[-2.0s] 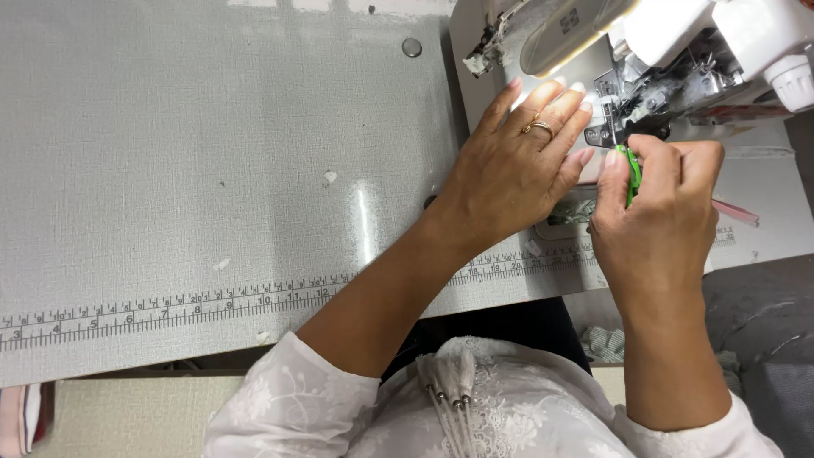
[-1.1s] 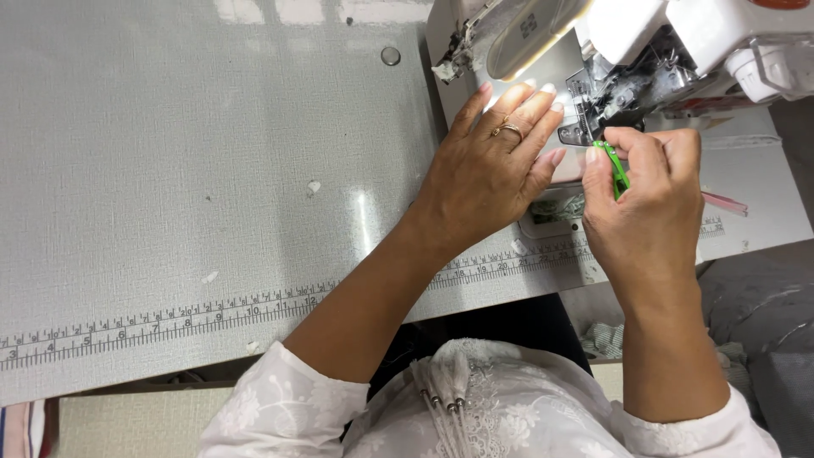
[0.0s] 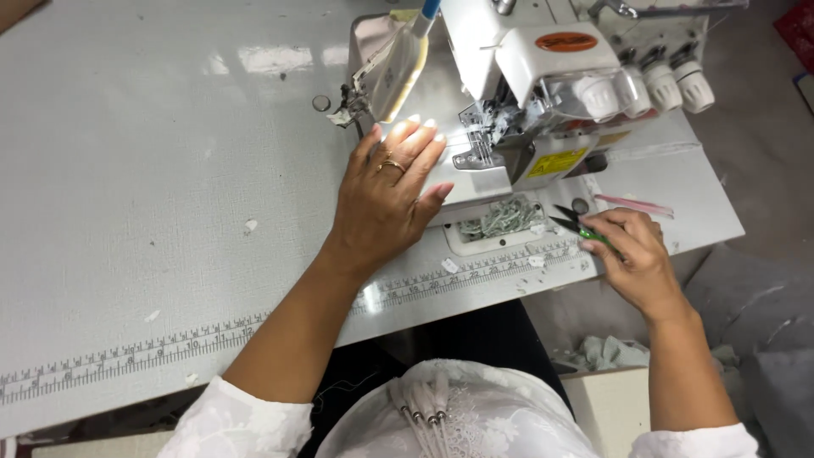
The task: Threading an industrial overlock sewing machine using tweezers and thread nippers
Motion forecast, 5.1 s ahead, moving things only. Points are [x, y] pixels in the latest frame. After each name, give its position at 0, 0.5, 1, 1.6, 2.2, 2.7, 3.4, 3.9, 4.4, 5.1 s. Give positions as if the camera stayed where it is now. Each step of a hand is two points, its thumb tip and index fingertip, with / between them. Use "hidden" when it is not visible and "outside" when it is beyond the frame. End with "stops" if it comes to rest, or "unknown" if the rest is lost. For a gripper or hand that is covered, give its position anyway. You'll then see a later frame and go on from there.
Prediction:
green thread nippers: [585, 232] [607, 240] stops
pink tweezers: [633, 205] [691, 197] [552, 196] [516, 169] [522, 165] [562, 165] [582, 178] [566, 191] [569, 194] [572, 205]
left hand: [450, 185]/[442, 140] [448, 191]/[450, 148] [446, 192]/[446, 151] [439, 187]/[431, 147] [440, 186]/[432, 149] [447, 185]/[439, 148] [491, 135]/[483, 131] [497, 143]/[490, 137] [483, 132]/[477, 136] [487, 140]/[487, 139]
right hand: [586, 243]/[584, 218] [677, 203]/[673, 208] [521, 172]/[527, 176] [502, 142]/[506, 152] [505, 140]/[508, 152] [529, 144]/[543, 151] [542, 155]/[560, 164] [528, 169]/[545, 174] [532, 174]/[547, 181] [527, 190]/[544, 194]

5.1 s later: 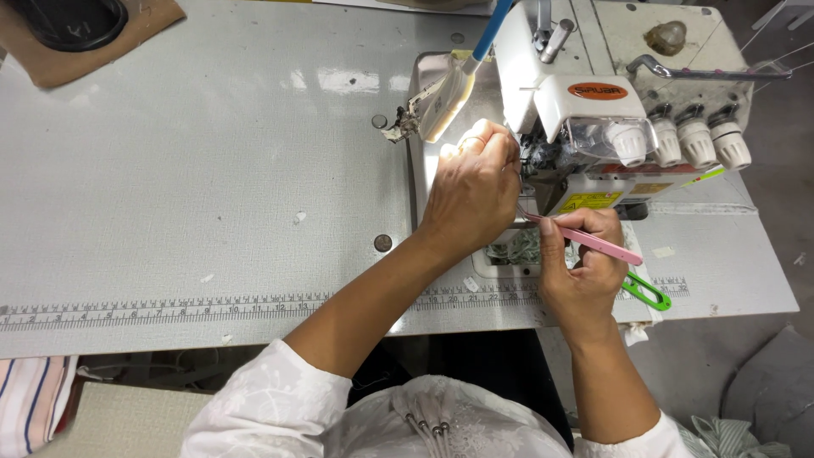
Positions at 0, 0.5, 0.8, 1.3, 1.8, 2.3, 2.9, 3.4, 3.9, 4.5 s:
pink tweezers: [585, 238] [595, 237] [617, 252] [622, 260] [623, 263] [622, 259] [576, 245] [594, 386] [555, 305] [543, 305]
white sewing thread: hidden hidden hidden hidden hidden [521, 187] [536, 214] [517, 236] [522, 242] [509, 244]
left hand: [513, 168]/[511, 166] [510, 174]/[510, 168] [493, 185]/[489, 167] [506, 170]/[506, 165] [510, 177]/[509, 172] [511, 226]/[510, 220] [508, 333]/[513, 330] [515, 332]/[526, 338] [457, 382]/[461, 397] [467, 377]/[467, 399]
right hand: [544, 218]/[561, 224] [555, 213]/[572, 220] [577, 234]/[587, 236] [583, 242]/[591, 246] [587, 242]/[592, 247] [586, 241]/[590, 246] [527, 253]/[520, 236] [550, 367]/[536, 380] [514, 301]/[510, 305] [519, 302]/[501, 283]

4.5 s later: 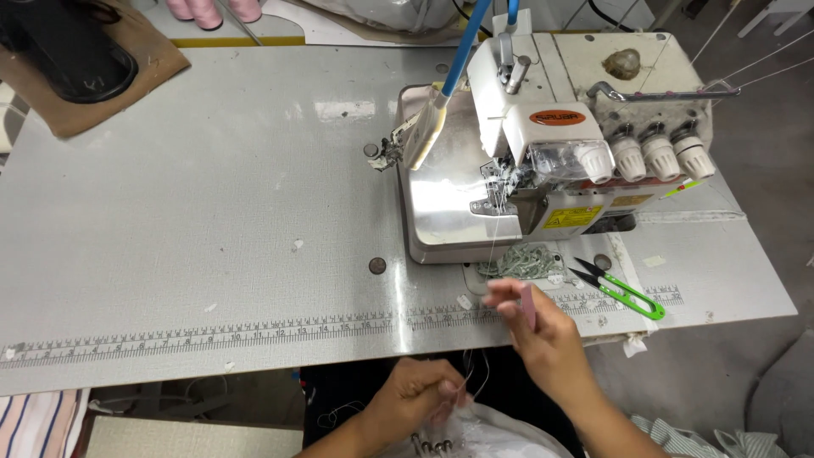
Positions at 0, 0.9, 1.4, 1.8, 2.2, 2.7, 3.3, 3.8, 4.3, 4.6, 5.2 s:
green thread nippers: [618, 290] [618, 290] [618, 290] [618, 290] [618, 290] [618, 290] [618, 290] [613, 277] [541, 319] [554, 315] [601, 291]
pink tweezers: [528, 309] [508, 383] [507, 317] [504, 286] [517, 356] [500, 411] [641, 249] [651, 263] stops
white sewing thread: [492, 252] [487, 251] [482, 253] [435, 361] [445, 376] [484, 269] [499, 283] [499, 280] [501, 285] [504, 284] hidden
left hand: [459, 383]/[460, 405] [484, 344]/[485, 345] [429, 383]/[425, 405] [403, 385]/[401, 407] [364, 384]/[371, 377] [492, 327]/[490, 300] [492, 339]/[496, 333] [493, 335]/[497, 330] [493, 330]/[498, 328] [493, 329]/[498, 327] [431, 376]/[438, 374]
right hand: [504, 307]/[489, 291] [513, 381]/[488, 387] [492, 315]/[476, 309] [482, 280]/[474, 280] [496, 353]/[489, 355] [488, 399]/[480, 401] [651, 254]/[644, 235] [637, 288]/[622, 267] [519, 324]/[514, 316] [519, 317]/[515, 316] [601, 300]/[591, 270]

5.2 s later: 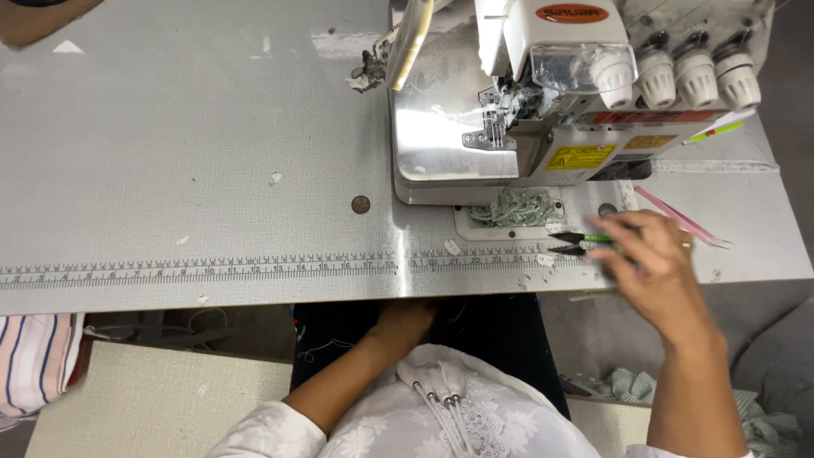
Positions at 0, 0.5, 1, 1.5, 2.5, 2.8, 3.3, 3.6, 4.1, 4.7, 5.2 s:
white sewing thread: hidden hidden [503, 137] [500, 137] [472, 182] [468, 197] [461, 196] [432, 170] hidden hidden hidden
left hand: [417, 326]/[426, 325] [459, 265]/[465, 246] [499, 123]/[483, 119] [492, 125]/[485, 126] [449, 206]/[451, 202] [443, 205]/[451, 200] [411, 172]/[419, 168] [373, 122]/[373, 119] [492, 233]/[503, 231] [500, 222]/[504, 233] [490, 222]/[494, 224]
right hand: [599, 258]/[593, 225] [663, 215]/[665, 194] [515, 155]/[520, 148] [509, 147]/[506, 145] [504, 168]/[496, 174] [508, 178]/[489, 188] [501, 202]/[490, 200] [491, 218]/[484, 215] [505, 251]/[506, 248] [592, 207]/[589, 227] [714, 79]/[721, 70]

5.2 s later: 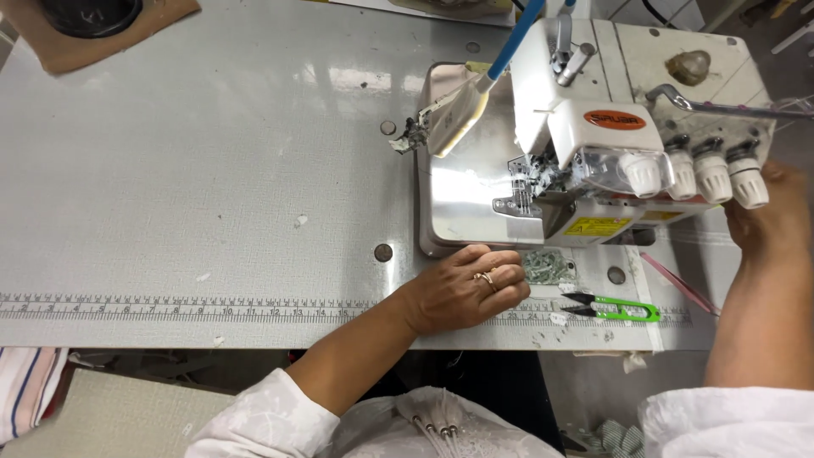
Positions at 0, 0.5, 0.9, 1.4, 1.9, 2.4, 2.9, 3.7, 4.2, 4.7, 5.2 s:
pink tweezers: [680, 285] [680, 285] [680, 285] [680, 285] [680, 285] [677, 285] [669, 319] [629, 313] [631, 328] [625, 319] [585, 259]
left hand: [520, 287]/[524, 289] [518, 280]/[525, 285] [516, 282]/[524, 285] [517, 284]/[525, 285] [530, 285]/[524, 285] [527, 280]/[529, 276] [533, 278]/[537, 275] [532, 283]/[544, 262] [542, 268]/[534, 280] [532, 258]/[531, 272] [505, 209]/[509, 182]
right hand: [715, 160]/[722, 154] [719, 176]/[716, 183] [736, 167]/[730, 169] [720, 165]/[714, 175] [769, 180]/[750, 169] [690, 294]/[687, 280] [656, 317]/[674, 302] [612, 295]/[630, 297] [600, 299]/[625, 305] [605, 298]/[627, 297] [581, 235]/[592, 239]

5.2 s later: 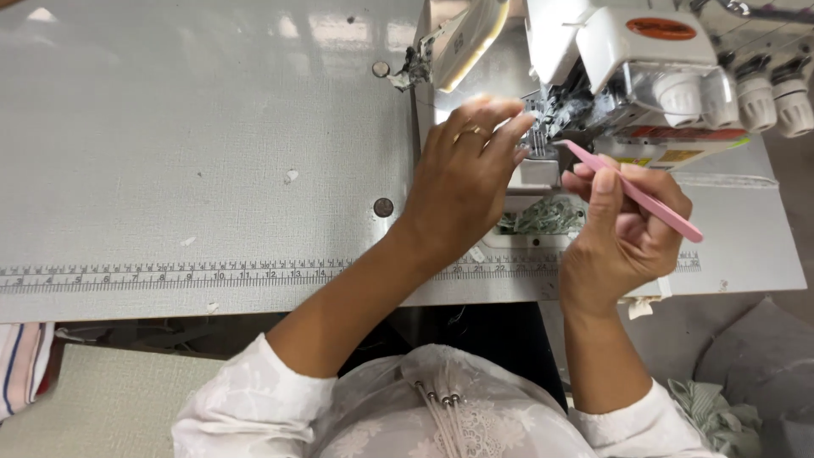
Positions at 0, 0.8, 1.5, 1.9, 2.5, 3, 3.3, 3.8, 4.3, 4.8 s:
pink tweezers: [632, 192] [408, 78] [428, 67] [437, 60] [518, 60] [549, 68] [545, 69] stops
left hand: [521, 149]/[528, 117] [504, 139]/[501, 97] [474, 120]/[481, 105] [474, 121]/[486, 108] [480, 120]/[490, 113] stops
right hand: [611, 173]/[624, 177] [573, 136]/[583, 140] [569, 137]/[574, 143] [567, 138]/[573, 140] [572, 139]/[580, 138] [577, 143]/[588, 144] [575, 144]/[586, 143] [574, 142]/[580, 141] stops

